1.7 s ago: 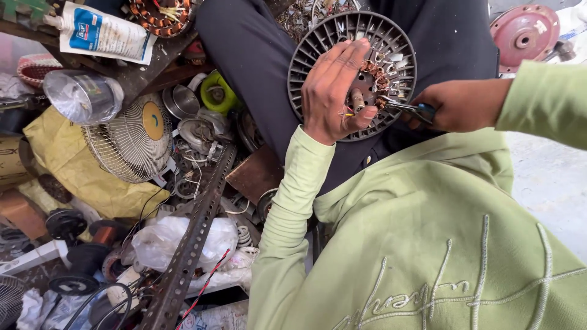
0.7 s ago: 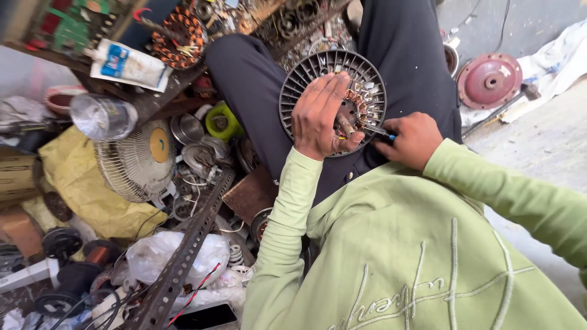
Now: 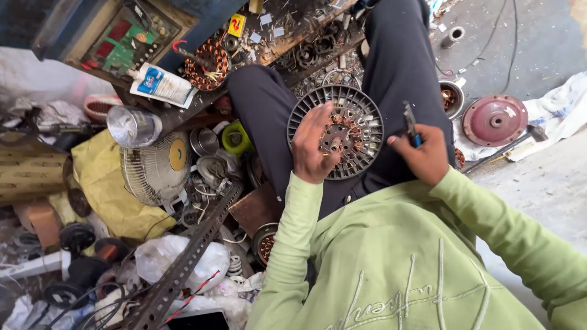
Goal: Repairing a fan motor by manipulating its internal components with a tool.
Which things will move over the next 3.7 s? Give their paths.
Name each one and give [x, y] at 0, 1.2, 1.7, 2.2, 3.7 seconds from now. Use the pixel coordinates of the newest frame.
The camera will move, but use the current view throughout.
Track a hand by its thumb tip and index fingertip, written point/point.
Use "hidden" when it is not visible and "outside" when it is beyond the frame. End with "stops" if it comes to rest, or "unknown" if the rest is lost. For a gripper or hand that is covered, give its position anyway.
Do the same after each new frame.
copper-wound motor stator: [339, 139] [334, 137] [336, 139] [341, 147] [331, 152]
round black plastic grille: [336, 132] [312, 136] [312, 136] [312, 136] [311, 157]
left hand: [336, 155]/[330, 105] [338, 158]/[335, 155] [335, 165]/[326, 160] [345, 173]/[325, 146] [308, 151]/[297, 140]

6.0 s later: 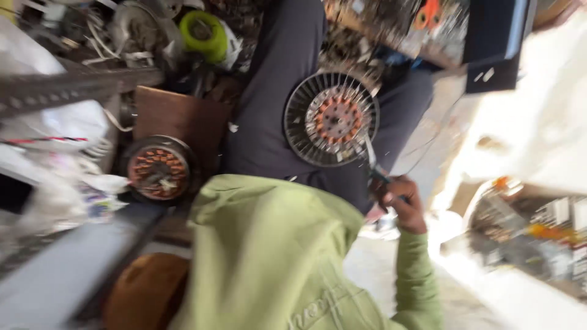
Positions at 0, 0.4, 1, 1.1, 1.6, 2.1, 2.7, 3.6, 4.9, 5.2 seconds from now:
teal-handled long-nose pliers: [375, 168] [372, 177] [373, 169] [376, 167] [370, 161] [359, 167] [348, 168] [339, 166] [358, 195] [354, 194]
right hand: [390, 193]/[389, 196] [382, 207]/[386, 212] [377, 199]/[383, 206] [390, 193]/[386, 202] [375, 172]/[383, 156] [361, 174]/[366, 170] [347, 177]/[354, 174] [328, 187]/[329, 177] [353, 206]/[350, 194] [352, 204]/[342, 195]

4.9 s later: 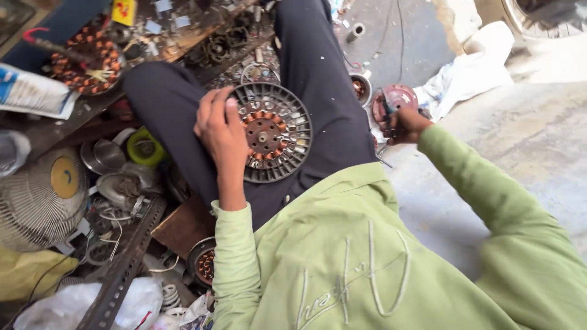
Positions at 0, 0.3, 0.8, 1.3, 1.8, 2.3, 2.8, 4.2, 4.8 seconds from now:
copper-wound motor stator: [264, 136] [260, 134] [260, 134] [272, 136] [276, 131] [277, 134] [275, 131] [269, 134] [268, 137]
teal-handled long-nose pliers: [388, 112] [383, 115] [384, 102] [340, 159] [340, 146] [339, 153] [327, 147] [325, 149] [323, 154]
left hand: [231, 100]/[230, 90] [225, 100]/[228, 93] [225, 100]/[230, 94] [240, 92]/[239, 83] [243, 94]/[242, 79] [243, 98]/[245, 87] [238, 99]/[241, 84] [229, 101]/[234, 85] [228, 104]/[234, 89]
right hand: [393, 125]/[381, 118] [390, 125]/[376, 126] [387, 106]/[380, 108] [375, 180]/[328, 166] [362, 163]/[334, 143] [356, 165]/[333, 149] [347, 164]/[329, 144] [344, 170]/[337, 148] [339, 178]/[325, 166]

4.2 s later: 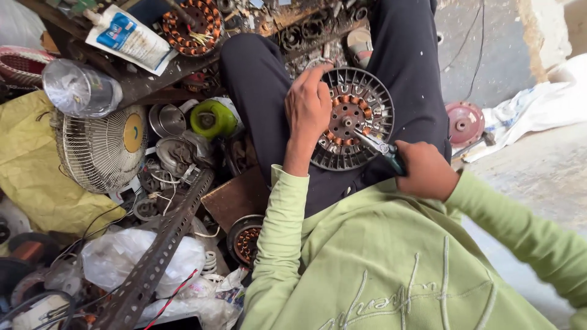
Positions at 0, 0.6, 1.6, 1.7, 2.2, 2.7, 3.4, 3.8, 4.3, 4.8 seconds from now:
copper-wound motor stator: [346, 120] [343, 123] [340, 124] [339, 121] [337, 130] [344, 123] [343, 123] [339, 120] [332, 120] [331, 121]
round black plastic grille: [345, 118] [344, 121] [340, 123] [338, 116] [341, 125] [342, 117] [338, 118] [336, 116] [331, 117] [331, 113]
teal-handled long-nose pliers: [386, 151] [383, 155] [463, 142] [450, 141] [428, 138] [404, 158] [390, 150] [377, 145] [438, 108] [460, 132]
left hand: [318, 79]/[327, 65] [316, 81]/[325, 69] [312, 91]/[325, 82] [311, 95]/[324, 87] [315, 87]/[316, 71] [322, 80]/[321, 59] [323, 78]/[321, 62] [319, 76]/[318, 63] [309, 78]/[310, 65] [296, 80]/[299, 67]
right hand: [401, 176]/[399, 152] [394, 183]/[382, 168] [459, 160]/[461, 152] [453, 156]/[457, 154] [451, 179]/[432, 162] [431, 184]/[409, 175] [401, 171]/[394, 140] [386, 167]/[381, 134] [430, 145]/[432, 133] [462, 146]/[463, 141]

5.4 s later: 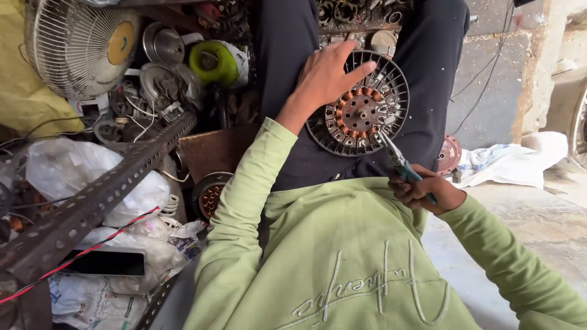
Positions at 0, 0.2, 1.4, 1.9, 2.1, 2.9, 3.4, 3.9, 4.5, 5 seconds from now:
copper-wound motor stator: [360, 113] [361, 110] [359, 92] [351, 109] [357, 105] [352, 112] [350, 112] [351, 113] [359, 104] [351, 114]
teal-handled long-nose pliers: [403, 165] [401, 161] [379, 133] [454, 144] [444, 151] [393, 170] [377, 163] [384, 175] [450, 155] [406, 173]
left hand: [372, 65]/[350, 54] [374, 64]/[353, 47] [371, 41]/[359, 30] [356, 63]/[348, 48] [355, 58]/[350, 36] [350, 56]/[348, 41] [342, 66]/[353, 46] [341, 63]/[353, 46] [339, 65]/[355, 37] [350, 53]/[353, 35]
right hand: [420, 196]/[400, 182] [418, 192]/[404, 178] [380, 154]/[390, 133] [446, 151]/[445, 155] [443, 159]/[446, 160] [404, 197]/[391, 186] [377, 186]/[374, 178] [379, 187]/[378, 169] [451, 164]/[452, 165] [421, 204]/[411, 189]

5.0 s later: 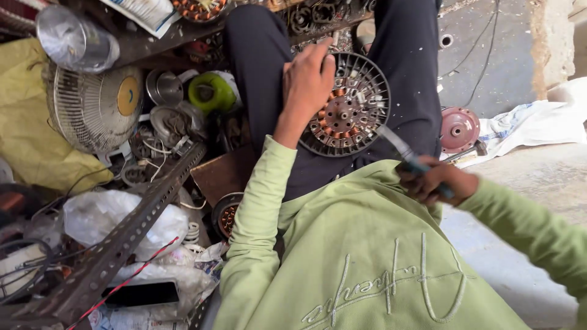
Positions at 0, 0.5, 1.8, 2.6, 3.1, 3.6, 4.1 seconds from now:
copper-wound motor stator: [342, 113] [342, 109] [331, 108] [337, 107] [336, 109] [337, 94] [337, 122]
round black plastic grille: [340, 105] [340, 100] [334, 104] [336, 99] [335, 99] [335, 85] [330, 123]
teal-handled long-nose pliers: [410, 159] [381, 155] [466, 110] [475, 105] [384, 160] [371, 141] [360, 149]
left hand: [328, 55]/[329, 38] [325, 62]/[334, 41] [310, 65]/[321, 46] [312, 53]/[323, 34] [316, 56]/[327, 37] [317, 41]/[330, 23] [313, 69]/[328, 59]
right hand: [430, 189]/[417, 175] [389, 181]/[384, 173] [455, 131]/[455, 127] [480, 128]/[474, 120] [401, 187]/[384, 177] [371, 162]/[372, 150] [363, 166]/[372, 143]

